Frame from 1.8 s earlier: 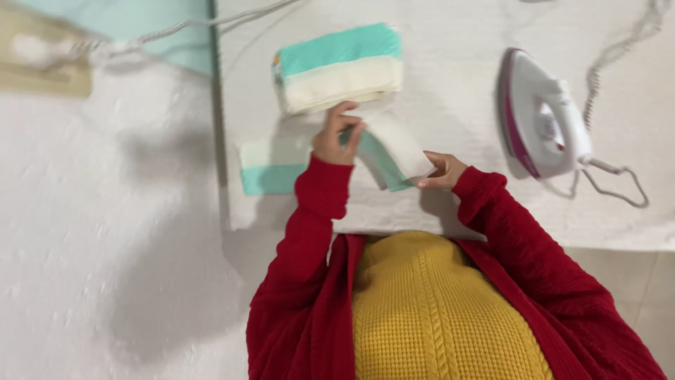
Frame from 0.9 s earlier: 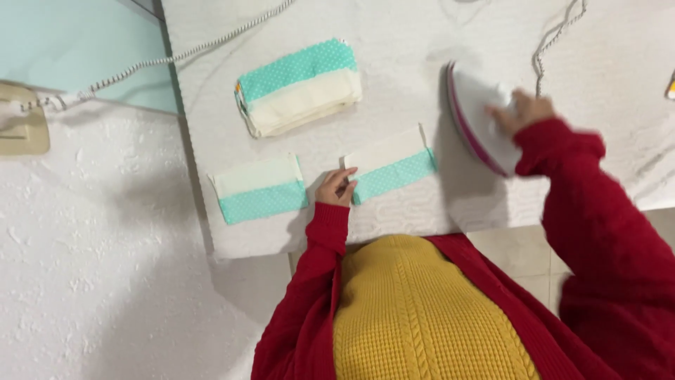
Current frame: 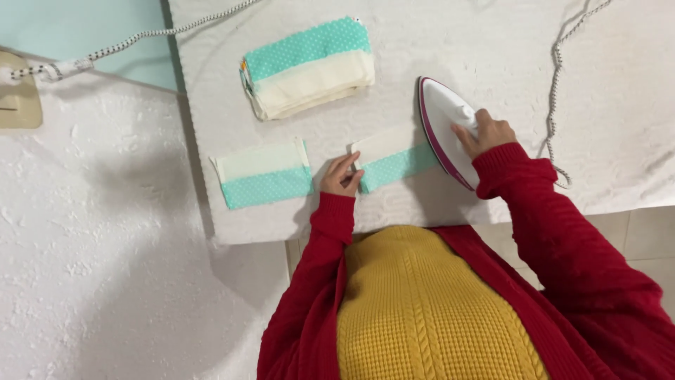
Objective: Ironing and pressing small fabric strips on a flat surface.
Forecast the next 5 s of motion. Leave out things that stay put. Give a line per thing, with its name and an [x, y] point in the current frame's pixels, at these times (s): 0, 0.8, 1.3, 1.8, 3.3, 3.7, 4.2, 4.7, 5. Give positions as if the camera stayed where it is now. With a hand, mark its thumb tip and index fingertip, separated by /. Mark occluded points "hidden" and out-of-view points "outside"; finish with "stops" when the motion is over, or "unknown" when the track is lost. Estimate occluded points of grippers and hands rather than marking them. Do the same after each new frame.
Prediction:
white and magenta iron: [454, 131] [456, 134] [518, 127] [515, 128] [471, 125] [498, 118] [524, 118] stops
teal and cream fabric strip: [395, 157] [398, 159] [404, 155] [358, 176] [229, 178] stops
teal and cream fabric strip: [309, 65] [309, 65] [309, 65] [309, 65] [309, 65] [291, 62] [340, 98] [383, 121] [383, 140]
left hand: [363, 175]/[359, 155] [370, 180]/[362, 153] [368, 173]/[364, 156] [327, 200]/[331, 186] [246, 112]/[242, 93] [246, 94]/[244, 90] [348, 105]/[349, 93] [345, 140]/[356, 137] [343, 172]/[358, 174]
right hand: [458, 133]/[479, 136] [455, 126]/[479, 128] [520, 123]/[545, 123] [408, 128]/[398, 127] [491, 114]/[495, 110] [518, 117]/[521, 91] [343, 136]/[347, 74] [429, 118]/[430, 118] [455, 137]/[454, 139]

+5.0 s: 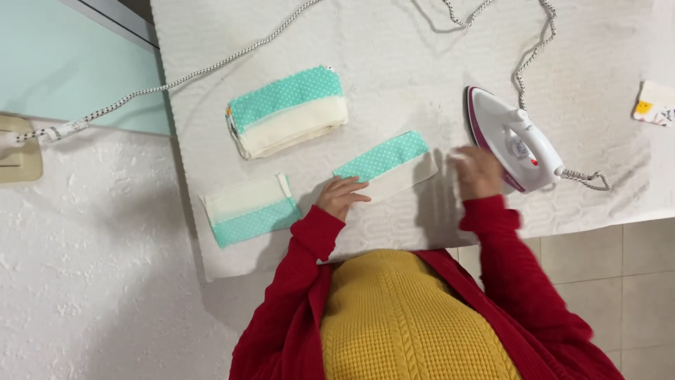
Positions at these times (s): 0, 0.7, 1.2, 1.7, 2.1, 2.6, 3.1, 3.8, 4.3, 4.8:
white and magenta iron: [512, 140] [470, 156] [413, 150] [393, 178] [361, 194] [369, 191] [422, 155] [465, 153] [501, 143] [501, 143]
teal and cream fabric strip: [387, 167] [382, 165] [370, 173] [373, 167] [373, 167] [373, 167] [373, 167] [382, 166] [374, 170] [390, 171]
left hand: [351, 198]/[366, 199] [351, 184]/[340, 181] [352, 190]/[329, 170] [336, 193]/[320, 178] [319, 206]/[319, 207] [321, 202]/[321, 204] [324, 199]/[321, 201] [344, 184]/[333, 177] [352, 181]/[345, 171] [390, 216]/[400, 206]
right hand: [454, 161]/[453, 163] [475, 153]/[493, 157] [416, 154]/[435, 159] [395, 182]/[414, 177] [355, 203]/[378, 199] [365, 196]/[388, 191] [423, 154]/[446, 160] [469, 148]/[493, 154] [387, 178]/[377, 158] [424, 157]/[418, 146]

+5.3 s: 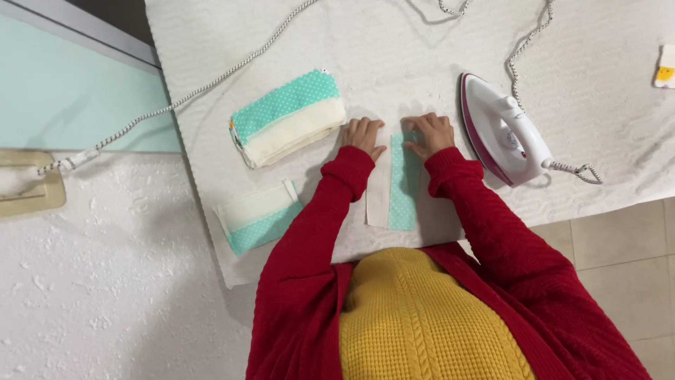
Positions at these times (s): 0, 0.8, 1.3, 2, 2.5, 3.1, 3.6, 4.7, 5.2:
white and magenta iron: [503, 130] [503, 130] [503, 130] [488, 124] [468, 126] [461, 129] [455, 127] [423, 108] [424, 106]
teal and cream fabric strip: [391, 182] [394, 181] [394, 180] [395, 178] [398, 182] [401, 184] [405, 176] stops
left hand: [382, 148]/[380, 124] [371, 138]/[372, 135] [397, 139]/[395, 132] [389, 143]/[395, 139] [386, 151]/[395, 144] [378, 139]/[385, 130] [373, 145]/[381, 137] [359, 174]/[364, 178] [357, 175]/[364, 177]
right hand: [406, 147]/[405, 123] [418, 137]/[420, 133] [419, 139]/[420, 134] [482, 119]/[506, 111] [453, 147]/[475, 128] [445, 149]/[468, 132] [438, 146]/[462, 130] [407, 128]/[424, 112] [406, 125]/[427, 108]

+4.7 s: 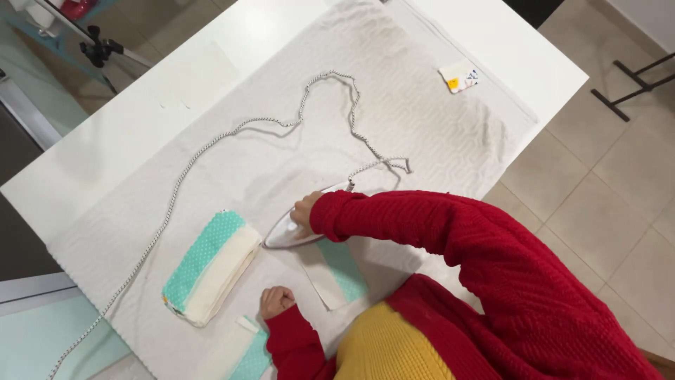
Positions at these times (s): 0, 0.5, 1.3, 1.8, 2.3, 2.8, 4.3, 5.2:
white and magenta iron: [303, 222] [302, 221] [302, 228] [306, 230] [333, 224] [353, 212] [331, 225] [379, 196]
left hand: [285, 299]/[290, 300] [282, 302]/[288, 300] [275, 308]/[280, 311] [276, 308]/[281, 312] [289, 278]/[279, 250] [284, 282]/[270, 257] [280, 265]/[279, 249] [302, 241]/[297, 239]
right hand: [299, 243]/[307, 223] [297, 241]/[307, 219] [292, 243]/[306, 221] [299, 246]/[313, 224] [325, 238]/[341, 220] [344, 217]/[357, 202] [322, 234]/[337, 216] [321, 273]/[316, 234]

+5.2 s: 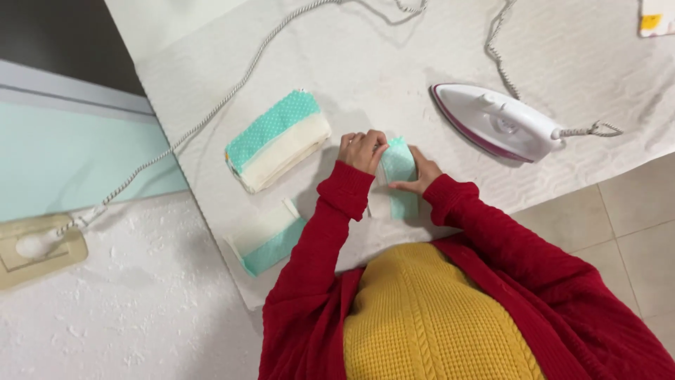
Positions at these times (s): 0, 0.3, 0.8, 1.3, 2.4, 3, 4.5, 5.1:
white and magenta iron: [498, 123] [498, 123] [498, 123] [498, 123] [498, 123] [498, 123] [457, 192] [442, 193]
teal and cream fabric strip: [393, 177] [385, 169] [383, 179] [387, 181] [382, 169] [379, 166] [369, 161] [371, 161]
left hand: [385, 146]/[381, 142] [342, 175]/[326, 157] [368, 211]/[365, 206] [373, 146]/[373, 134] [358, 155]/[359, 143] [383, 217]/[377, 214] [381, 209]/[374, 205] [368, 210]/[361, 211]
right hand: [392, 185]/[401, 142] [421, 158]/[413, 129] [381, 155]/[371, 122] [404, 146]/[400, 130] [392, 139]/[387, 134] [420, 203]/[419, 196] [443, 214]/[460, 191] [428, 216]/[448, 196]

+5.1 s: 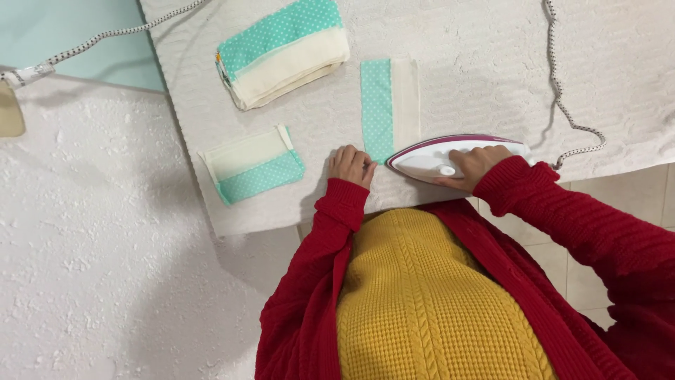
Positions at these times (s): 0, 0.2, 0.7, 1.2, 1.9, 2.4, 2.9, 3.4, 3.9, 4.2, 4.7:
white and magenta iron: [454, 161] [446, 159] [427, 157] [454, 155] [549, 89] [549, 89] [549, 89] [549, 89] [540, 82] [507, 74] [485, 72]
left hand: [373, 165]/[366, 164] [370, 165]/[366, 165] [346, 171]/[339, 157] [372, 102]/[373, 80] [393, 79]/[391, 70] [392, 75]/[393, 67] [389, 77]/[397, 72] [384, 79]/[410, 67] [381, 81]/[411, 68] [377, 82]/[411, 71] [384, 79]/[400, 67]
right hand: [437, 182]/[459, 165] [428, 182]/[454, 165] [406, 176]/[432, 162] [435, 175]/[452, 152] [406, 85]/[413, 55] [414, 77]/[415, 70] [424, 70]/[424, 64] [424, 71]/[424, 65] [535, 89]/[565, 67] [497, 85]/[524, 63] [473, 90]/[499, 69]

